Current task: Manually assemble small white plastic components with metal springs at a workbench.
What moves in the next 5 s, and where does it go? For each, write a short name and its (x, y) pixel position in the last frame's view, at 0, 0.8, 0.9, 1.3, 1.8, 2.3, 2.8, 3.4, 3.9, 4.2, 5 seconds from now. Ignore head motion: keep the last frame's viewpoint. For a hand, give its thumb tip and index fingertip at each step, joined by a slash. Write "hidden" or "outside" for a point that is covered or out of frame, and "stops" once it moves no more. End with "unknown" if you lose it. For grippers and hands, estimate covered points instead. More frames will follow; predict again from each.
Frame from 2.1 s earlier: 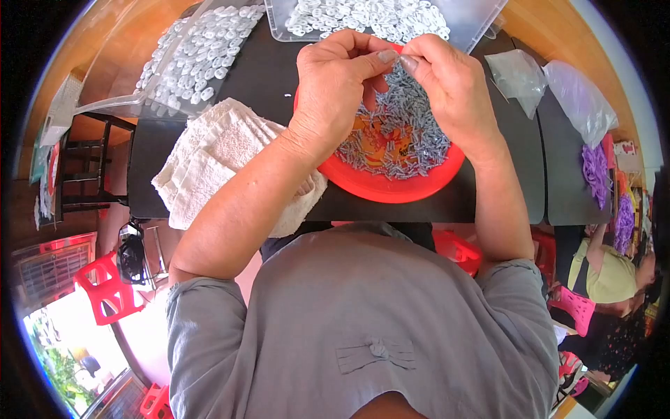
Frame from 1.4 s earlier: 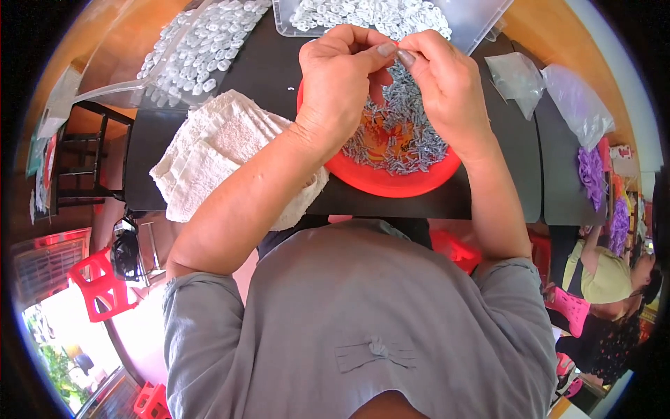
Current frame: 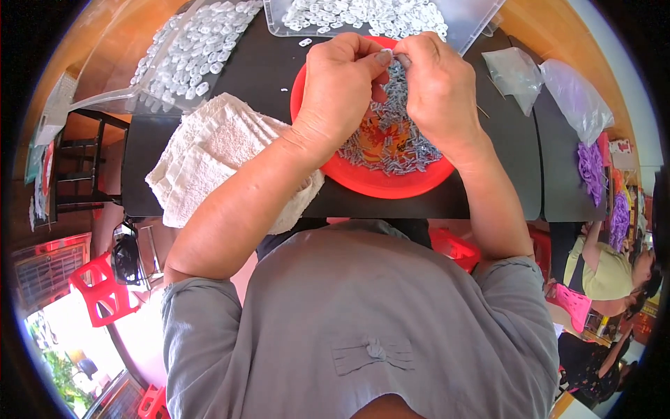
small white plastic ring piece: (388, 52) (382, 49) (383, 49) (383, 52) (380, 56) (379, 62) (380, 60) (380, 57) (371, 46) (376, 39) (376, 34)
white oval plastic cap: hidden hidden hidden hidden hidden hidden hidden outside outside (411, 20) (410, 29)
left hand: (390, 57)/(388, 65) (376, 52)/(378, 60) (380, 53)/(380, 61) (381, 55)/(379, 64) (378, 62)/(378, 70) (376, 61)/(375, 69) (378, 61)/(379, 66) (378, 59)/(377, 64) (369, 47)/(371, 55) (371, 38)/(372, 46) (337, 20)/(356, 23)
right hand: (416, 61)/(402, 49) (399, 48)/(398, 49) (399, 48)/(399, 49) (400, 55)/(398, 53) (397, 63)/(394, 56) (392, 67)/(387, 61) outside outside outside (423, 21)/(411, 13) (347, 75)/(334, 63)

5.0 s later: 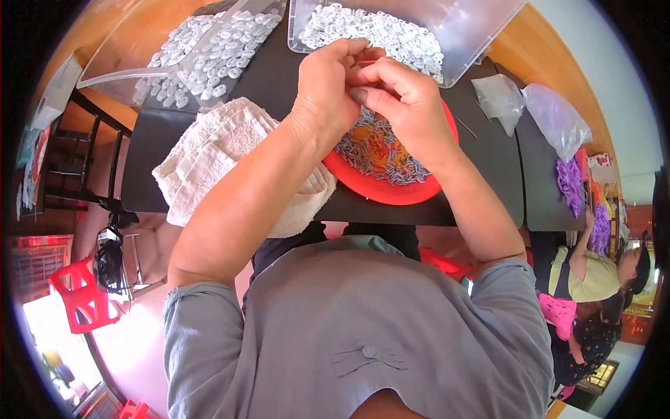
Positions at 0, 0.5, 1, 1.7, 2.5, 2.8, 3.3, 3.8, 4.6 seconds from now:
small white plastic ring piece: (390, 59) (391, 57) (403, 66) (401, 76) (400, 72) (400, 73) (400, 70) (417, 85) (414, 91)
white oval plastic cap: (418, 58) (418, 64) (412, 68) (404, 73) (414, 69) (411, 69) (407, 69) (424, 80) (415, 88)
left hand: (357, 43)/(372, 47) (382, 55)/(388, 60) (393, 66)/(399, 73) (394, 75)/(400, 85) (393, 71)/(396, 81) (395, 72)/(398, 82) (395, 72)/(398, 81) (428, 94)/(423, 75) (426, 100)/(414, 82)
right hand: (363, 93)/(352, 81) (419, 69)/(411, 58) (426, 69)/(416, 58) (409, 74)/(404, 69) (419, 65)/(410, 56) (417, 65)/(410, 60) (418, 64)/(406, 64) (436, 73)/(421, 82) (429, 82)/(413, 97)

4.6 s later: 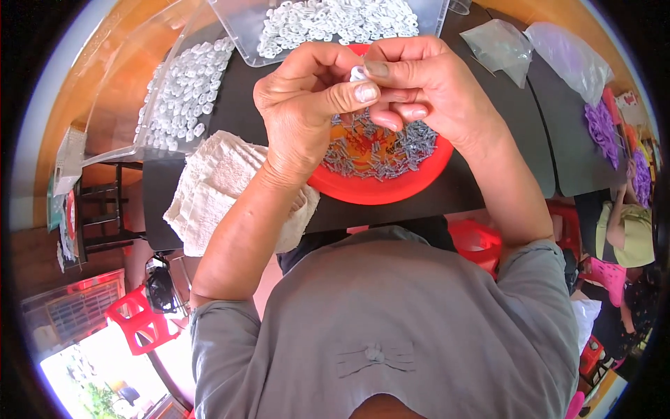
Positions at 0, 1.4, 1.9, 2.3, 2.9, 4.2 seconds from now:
small metal spring: hidden hidden hidden (365, 85) (365, 78) (371, 62)
left hand: (376, 83)/(358, 66) (371, 74)/(355, 57) (111, 56)/(97, 52) (279, 57)/(273, 58) (287, 70)/(280, 69) (355, 71)/(357, 78)
right hand: (369, 60)/(363, 83) (371, 49)/(362, 65) (375, 86)/(378, 77) (377, 84)/(366, 80) (376, 78)/(364, 76) (380, 61)/(361, 37)

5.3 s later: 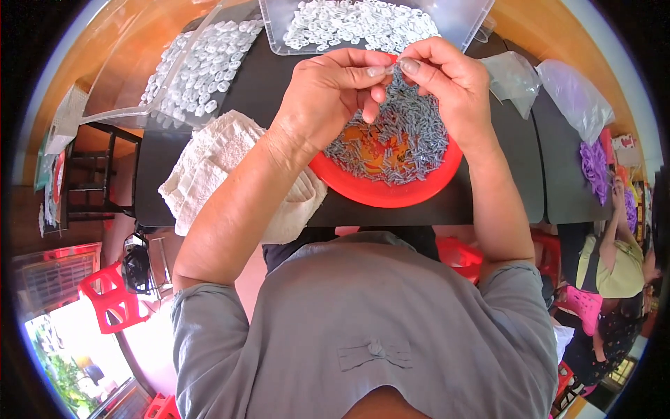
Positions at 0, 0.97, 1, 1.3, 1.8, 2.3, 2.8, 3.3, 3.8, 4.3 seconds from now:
small white plastic ring piece: (389, 69) (377, 62) (378, 63) (380, 65) (382, 67) (385, 68) (381, 60) (384, 63) (377, 62) (378, 69)
small metal spring: (397, 65) (384, 63) stops
left hand: (376, 63)/(388, 67) (368, 56)/(375, 67) (368, 57)/(376, 68) (374, 63)/(376, 75) (377, 64)/(377, 75) (378, 67)/(380, 74) (373, 57)/(375, 62) (373, 58)/(379, 70) (375, 64)/(375, 70) (378, 73)/(375, 77)
right hand: (406, 63)/(403, 62) (392, 64)/(390, 63) (390, 65)/(389, 63) (392, 65)/(396, 64) (393, 68)/(397, 66) (394, 71)/(396, 67) (393, 64)/(393, 59) (406, 60)/(400, 57) (401, 66)/(396, 60) (392, 71)/(392, 68)

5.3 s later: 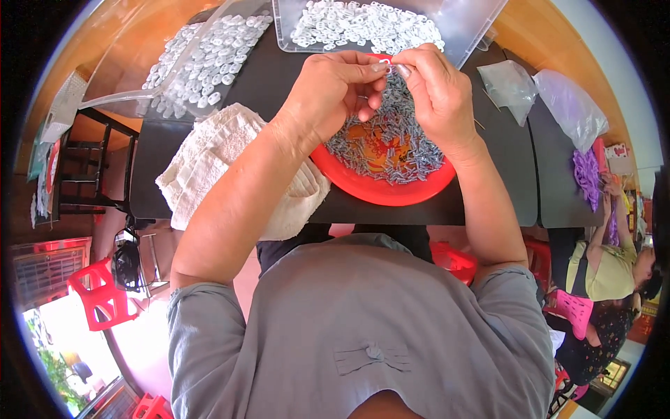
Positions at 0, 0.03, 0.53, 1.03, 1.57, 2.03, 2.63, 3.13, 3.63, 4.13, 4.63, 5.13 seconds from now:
small white plastic ring piece: (385, 65) (385, 65) (381, 70) (380, 70) (379, 70) (430, 79) (402, 46) hidden hidden hidden hidden hidden
white oval plastic cap: hidden hidden hidden hidden hidden hidden outside (393, 17) (364, 72) (360, 76) (356, 80) (358, 82)
left hand: (380, 63)/(386, 73) (380, 63)/(385, 74) (383, 72)/(380, 79) (381, 71)/(380, 77) (376, 69)/(375, 80) (421, 81)/(415, 77) (401, 44)/(400, 51) (349, 24)/(355, 31) (360, 28)/(377, 32) (361, 31)/(373, 38) (361, 29)/(378, 36) (360, 28)/(368, 33)
right hand: (407, 65)/(402, 60) (407, 66)/(402, 61) (406, 77)/(395, 67) (395, 69)/(392, 67) (388, 77)/(383, 75) (368, 22)/(368, 17) (372, 5)/(375, 2) (398, 24)/(396, 25) (377, 73)/(365, 67) (364, 77)/(360, 74) (370, 80)/(365, 73) (363, 85)/(355, 66)

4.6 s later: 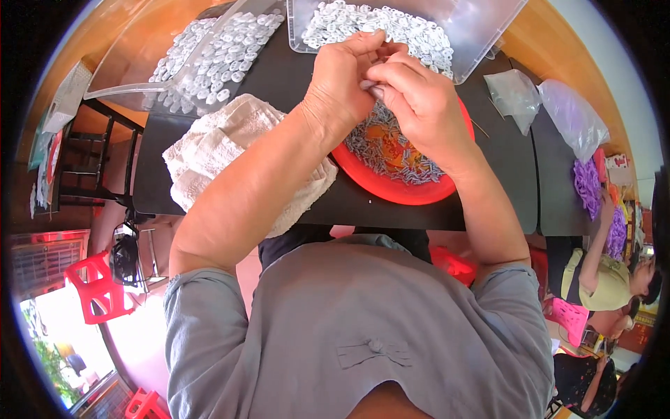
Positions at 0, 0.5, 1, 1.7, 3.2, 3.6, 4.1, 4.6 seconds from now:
white oval plastic cap: (367, 84) (370, 86) (367, 85) (423, 52) (406, 59) (422, 53) (411, 54) (425, 55)
left hand: (374, 33)/(390, 41) (373, 32)/(381, 38) (376, 39)/(395, 50) (406, 50)/(407, 57) (403, 57)/(406, 66) (402, 54)/(409, 64) (407, 59)/(411, 69) (413, 55)/(415, 63)
right hand: (381, 85)/(377, 77) (375, 90)/(368, 71) (372, 92)/(364, 75) (434, 53)/(424, 41) (424, 60)/(415, 51) (432, 51)/(422, 41) (424, 57)/(417, 51) (435, 48)/(422, 50)

